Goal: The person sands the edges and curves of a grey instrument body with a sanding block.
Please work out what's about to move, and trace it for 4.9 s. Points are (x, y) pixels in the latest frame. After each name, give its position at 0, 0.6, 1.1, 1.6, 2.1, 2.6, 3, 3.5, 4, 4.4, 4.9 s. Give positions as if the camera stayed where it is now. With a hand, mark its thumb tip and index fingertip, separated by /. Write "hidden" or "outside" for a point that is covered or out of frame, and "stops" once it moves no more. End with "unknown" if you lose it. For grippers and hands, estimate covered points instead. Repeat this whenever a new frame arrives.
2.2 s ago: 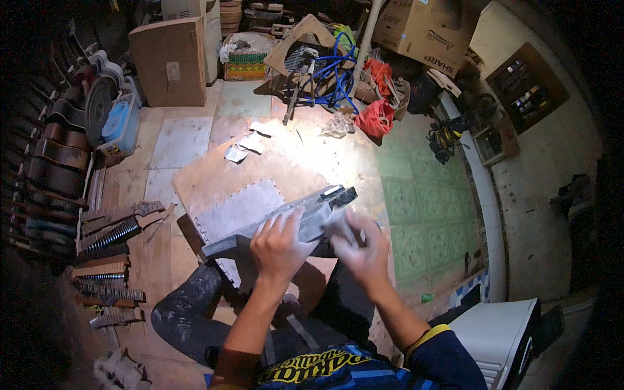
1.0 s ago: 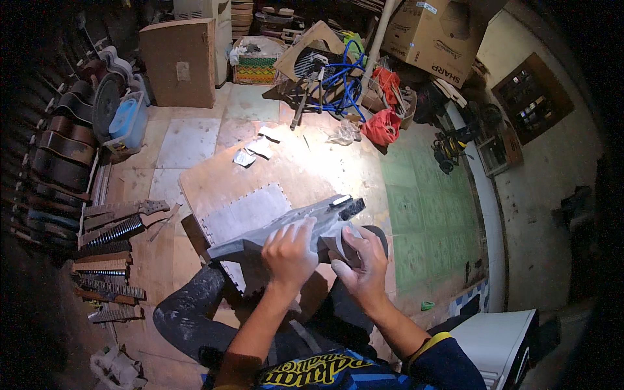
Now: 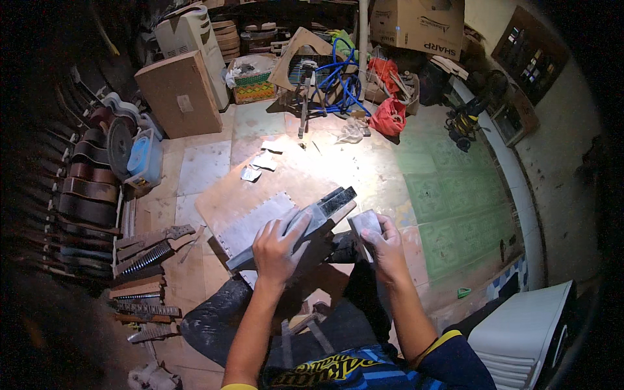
grey guitar body: (304, 228) (307, 223) (307, 222) (306, 222) (307, 222) (306, 225) (305, 227) (309, 230) (296, 231) (282, 232) (286, 233)
grey sanding block: (366, 230) (364, 242) (360, 245) (361, 247) (361, 246) (361, 242) (362, 242) (343, 236) (346, 235) (338, 216) (337, 217)
left hand: (306, 244)/(306, 214) (297, 242)/(311, 231) (297, 240)/(314, 228) (297, 240)/(313, 228) (298, 244)/(316, 225) (301, 251)/(320, 232) (307, 250)/(316, 232) (317, 248)/(304, 220) (320, 244)/(309, 219) (310, 242)/(310, 217) (306, 237)/(309, 218)
right hand: (361, 229)/(365, 216) (363, 238)/(364, 228) (359, 242)/(359, 231) (360, 244)/(359, 232) (363, 243)/(359, 233) (364, 239)/(361, 227) (361, 240)/(362, 224) (339, 244)/(351, 219) (339, 236)/(352, 214) (337, 236)/(344, 209) (334, 237)/(339, 212)

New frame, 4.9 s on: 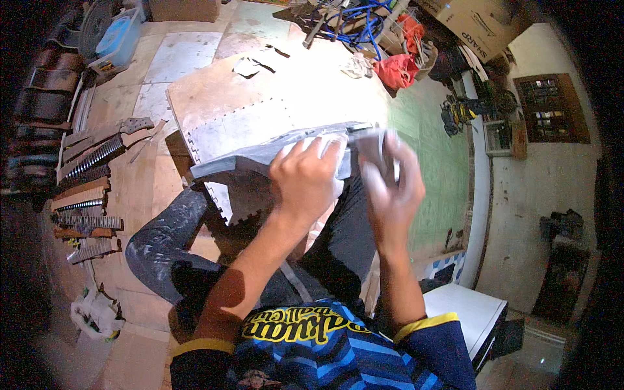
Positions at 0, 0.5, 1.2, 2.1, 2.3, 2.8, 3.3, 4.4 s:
grey guitar body: (297, 148) (302, 144) (306, 146) (315, 151) (317, 149) (322, 126) stops
grey sanding block: (375, 152) (364, 157) (390, 121) (357, 119) (359, 148) (368, 187) (357, 198) (350, 201)
left hand: (322, 160)/(335, 139) (316, 155)/(332, 130) (334, 163)/(328, 130) (316, 165)/(315, 130) (318, 164)/(317, 127) (304, 136)/(317, 103) (302, 139)/(325, 117) (302, 136)/(315, 118)
right hand: (363, 173)/(382, 147) (356, 173)/(377, 145) (377, 126)/(391, 109) (344, 138)/(363, 117) (352, 152)/(368, 132) (364, 195)/(373, 177) (353, 205)/(358, 185) (347, 205)/(352, 186)

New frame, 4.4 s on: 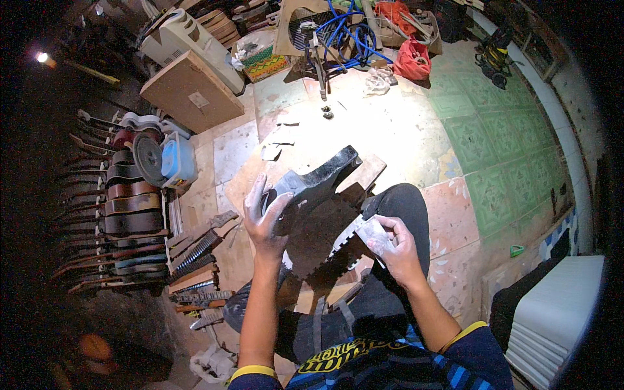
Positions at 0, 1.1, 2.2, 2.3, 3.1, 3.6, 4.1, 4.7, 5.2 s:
grey guitar body: (300, 193) (302, 193) (310, 205) (303, 203) (294, 212) (302, 205) (297, 210) (295, 212) (308, 206)
grey sanding block: (373, 235) (364, 237) (322, 201) (326, 203) (322, 184) (335, 166) (324, 185) (327, 188) (335, 182)
left hand: (294, 205)/(289, 191) (307, 212)/(306, 191) (317, 214)/(300, 194) (310, 208)/(303, 193) (306, 200)/(304, 186) (322, 201)/(305, 187) (308, 205)/(302, 187) (304, 203)/(302, 187) (327, 206)/(305, 190)
right hand: (367, 242)/(374, 219) (357, 244)/(364, 221) (327, 221)/(320, 192) (332, 220)/(319, 193) (327, 205)/(315, 177) (332, 180)/(337, 150) (330, 207)/(323, 178) (330, 209)/(326, 178) (339, 202)/(341, 169)

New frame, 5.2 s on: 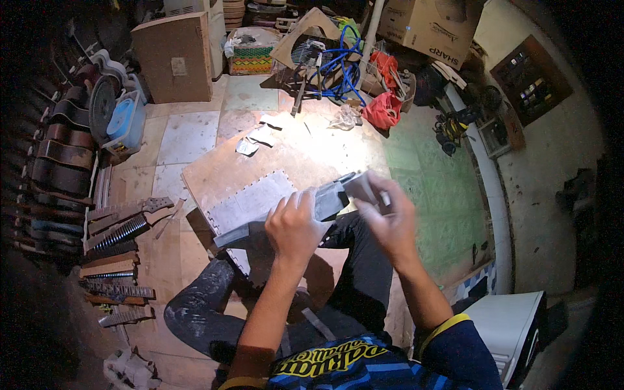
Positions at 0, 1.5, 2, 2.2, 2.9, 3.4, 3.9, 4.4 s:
grey guitar body: (310, 209) (318, 197) (317, 195) (322, 194) (319, 203) (313, 205) (317, 208) (321, 206)
grey sanding block: (363, 191) (380, 223) (376, 227) (372, 222) (364, 214) (344, 204) (348, 193) (344, 185)
left hand: (328, 213)/(315, 192) (302, 211)/(327, 196) (302, 223)/(325, 195) (314, 223)/(334, 195) (322, 222)/(320, 193) (316, 217)/(316, 191) (319, 217)/(319, 191) (311, 212)/(309, 193)
right hand: (360, 210)/(373, 182) (377, 227)/(382, 213) (373, 230)/(378, 216) (368, 226)/(374, 207) (358, 220)/(367, 197) (342, 215)/(356, 192) (342, 207)/(355, 186) (335, 207)/(349, 183)

